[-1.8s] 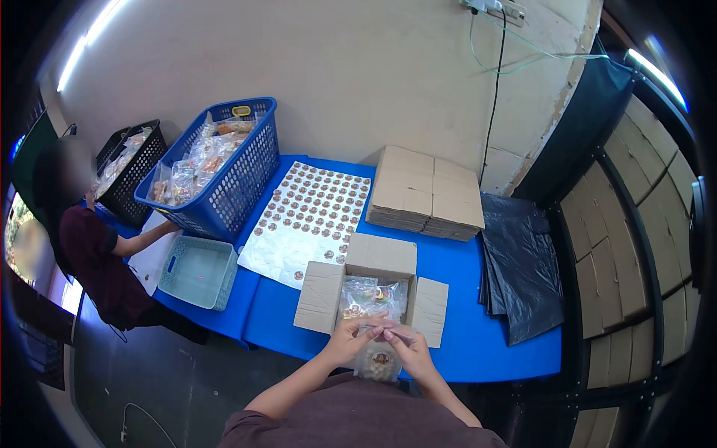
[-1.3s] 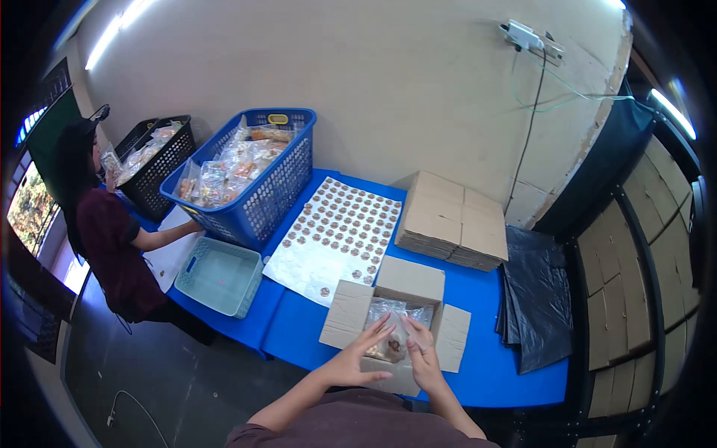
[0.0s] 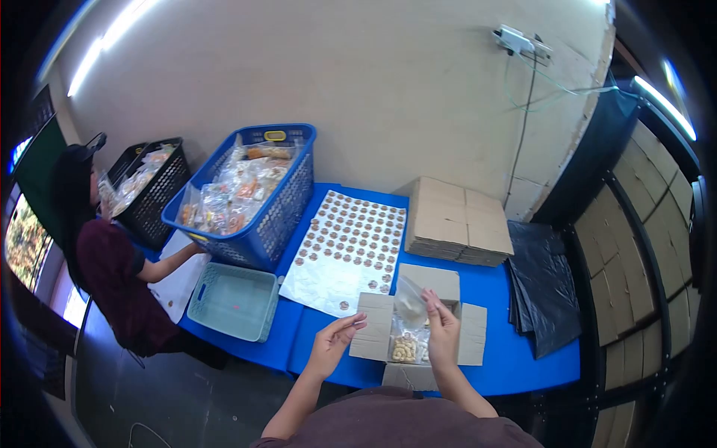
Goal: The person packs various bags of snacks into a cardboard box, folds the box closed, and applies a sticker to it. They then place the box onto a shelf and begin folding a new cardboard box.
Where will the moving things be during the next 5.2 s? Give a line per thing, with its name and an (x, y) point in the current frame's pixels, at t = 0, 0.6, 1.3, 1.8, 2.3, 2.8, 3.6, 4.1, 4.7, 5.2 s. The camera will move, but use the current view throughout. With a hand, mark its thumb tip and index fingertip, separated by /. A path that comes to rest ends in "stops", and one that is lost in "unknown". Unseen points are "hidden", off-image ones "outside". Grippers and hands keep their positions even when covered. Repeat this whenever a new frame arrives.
clear bag of white snacks: (410, 305) (420, 331) (429, 325) (430, 330) (427, 335) (435, 333) (426, 331) stops
left hand: (354, 330)/(361, 314) (414, 327)/(414, 323) (428, 325)/(426, 320) (379, 315)/(359, 295) (420, 368)/(412, 345) (411, 370)/(407, 346) (254, 328)/(219, 306) (183, 265)/(156, 245) (190, 260)/(175, 244) (208, 194)/(208, 187)
right hand: (430, 305)/(423, 294) (424, 325)/(432, 315) (437, 321)/(430, 317) (429, 342)/(439, 325) (432, 347)/(433, 334) (428, 348)/(429, 336) (319, 336)/(315, 320) (288, 319)/(273, 301) (239, 287)/(229, 272) (215, 200)/(204, 184)

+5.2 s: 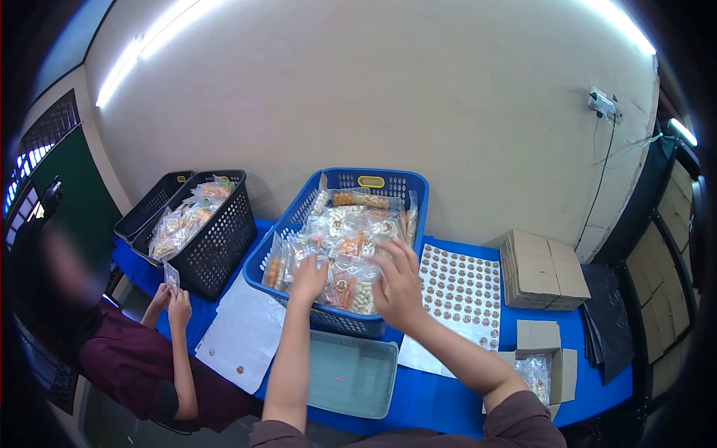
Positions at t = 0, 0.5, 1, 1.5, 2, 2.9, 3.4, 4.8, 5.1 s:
clear bag of orange snack sticks: (341, 287) (340, 289) (330, 258) (431, 323) (530, 375) (523, 360) (540, 379) (541, 383) (540, 387)
left hand: (328, 256)/(318, 245) (337, 277)/(325, 282) (321, 257)/(307, 256) (415, 347)/(418, 346) (538, 371)/(530, 359) (527, 355)/(516, 343) (547, 380)/(538, 368) (550, 389)/(543, 378) (545, 392)/(538, 381)
right hand: (383, 278)/(370, 257) (347, 283)/(348, 249) (340, 244)/(341, 240) (460, 335)/(460, 333) (570, 364)/(563, 353) (549, 396)/(575, 371) (554, 384)/(547, 373) (549, 385)/(540, 377) (548, 387)/(541, 379)

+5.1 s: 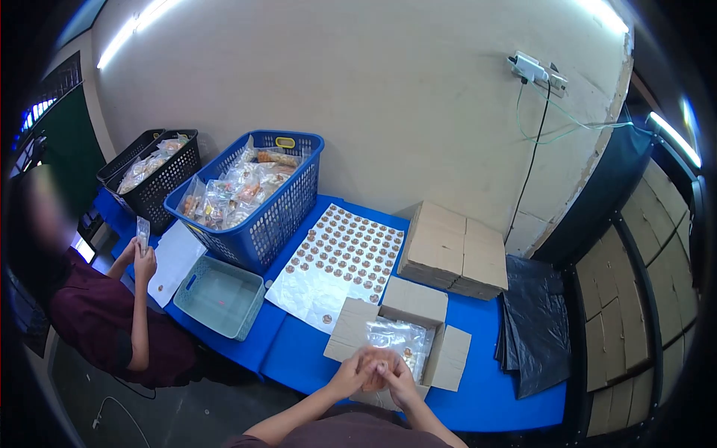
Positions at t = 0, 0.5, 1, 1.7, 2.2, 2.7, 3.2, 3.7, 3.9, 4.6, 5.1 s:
clear bag of orange snack sticks: (379, 358) (382, 343) (384, 347) (391, 359) (412, 360) (449, 340) (426, 362) (421, 375) (402, 375) (353, 403) (373, 390)
left hand: (375, 363)/(376, 351) (375, 364)/(376, 349) (384, 375)/(382, 354) (386, 375)/(384, 356) (384, 346)/(389, 343) (407, 360)/(405, 334) (401, 355)/(402, 350) (404, 368)/(394, 328) (405, 367)/(397, 333) (382, 360)/(387, 345) (386, 356)/(386, 348)
right hand: (384, 361)/(384, 350) (381, 362)/(377, 352) (389, 360)/(386, 355) (401, 354)/(399, 349) (408, 348)/(399, 350) (408, 349)/(407, 333) (405, 351)/(408, 343) (418, 350)/(411, 341) (395, 362)/(395, 345) (395, 348)/(392, 343) (403, 353)/(404, 334)

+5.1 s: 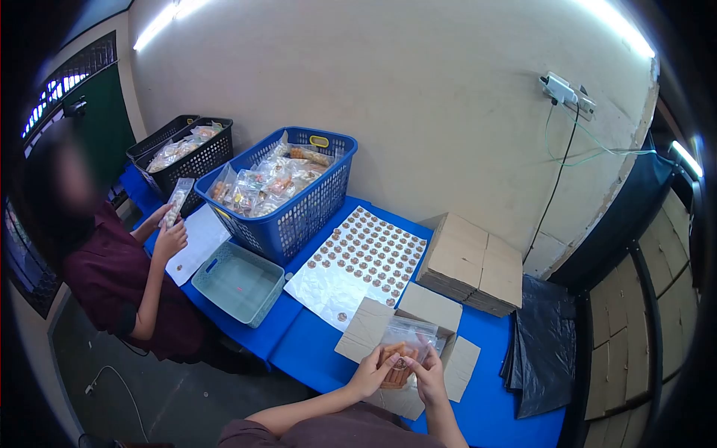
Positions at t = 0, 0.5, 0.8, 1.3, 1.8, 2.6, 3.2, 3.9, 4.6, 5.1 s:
clear bag of orange snack sticks: (399, 357) (410, 373) (438, 354) (480, 344) (461, 343) (444, 337) (444, 337) hidden hidden hidden
small cardboard box: (410, 348) (410, 348) (410, 348) (410, 348) (420, 353) (420, 352) (418, 340) (408, 373) (403, 370) (396, 372)
left hand: (397, 357)/(398, 349) (390, 354)/(395, 353) (372, 340)/(380, 333) (343, 341)/(339, 326) (362, 370)/(385, 358) (368, 369)/(385, 353) (384, 353)/(378, 320) (399, 374)/(405, 339) (416, 372)/(423, 353) (413, 357)/(421, 348)
right hand: (414, 355)/(417, 338) (417, 353)/(409, 354) (447, 342)/(437, 343) (471, 338)/(491, 340) (420, 363)/(428, 351) (485, 367)/(481, 365) (447, 346)/(443, 333) (404, 388)/(403, 367) (445, 369)/(451, 354) (430, 390)/(436, 364)

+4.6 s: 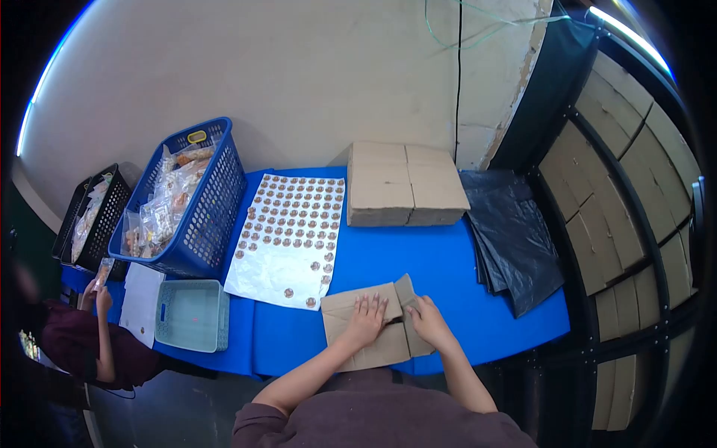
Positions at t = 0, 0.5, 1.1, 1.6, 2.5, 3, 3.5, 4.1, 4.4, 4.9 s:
left hand: (387, 321)/(384, 299) (373, 311)/(377, 298) (377, 309)/(381, 295) (380, 328)/(384, 309) (347, 301)/(342, 289) (355, 300)/(336, 282) (358, 307)/(337, 284) (245, 257)/(233, 248) (245, 259)/(235, 257) (240, 260)/(234, 257)
right hand: (412, 310)/(411, 290) (406, 337)/(399, 310) (365, 343)/(370, 317) (416, 295)/(413, 286) (382, 294)/(383, 286) (408, 285)/(399, 289) (370, 279)/(374, 284) (359, 284)/(365, 290) stops

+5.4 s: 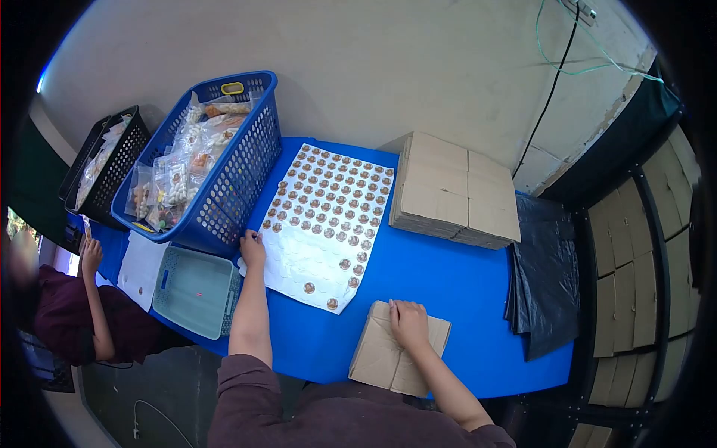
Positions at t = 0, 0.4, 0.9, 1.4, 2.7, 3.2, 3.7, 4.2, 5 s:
round brown sticker: (257, 235) (251, 236) (328, 296) (385, 354) (411, 349) (402, 353) stops
left hand: (261, 236)/(254, 235) (251, 237)/(249, 240) (330, 288)/(329, 286) (388, 358)/(375, 350) (406, 368)/(386, 321) (405, 366)/(390, 325) (395, 352)/(390, 328) (398, 355)/(391, 331) (400, 356)/(390, 332)
right hand: (393, 305)/(396, 309) (393, 305)/(396, 309) (400, 307)/(399, 299) (397, 365)/(388, 356) (416, 352)/(419, 328) (406, 354)/(411, 314) (409, 349)/(427, 307) (410, 347)/(437, 322) (404, 349)/(428, 323)

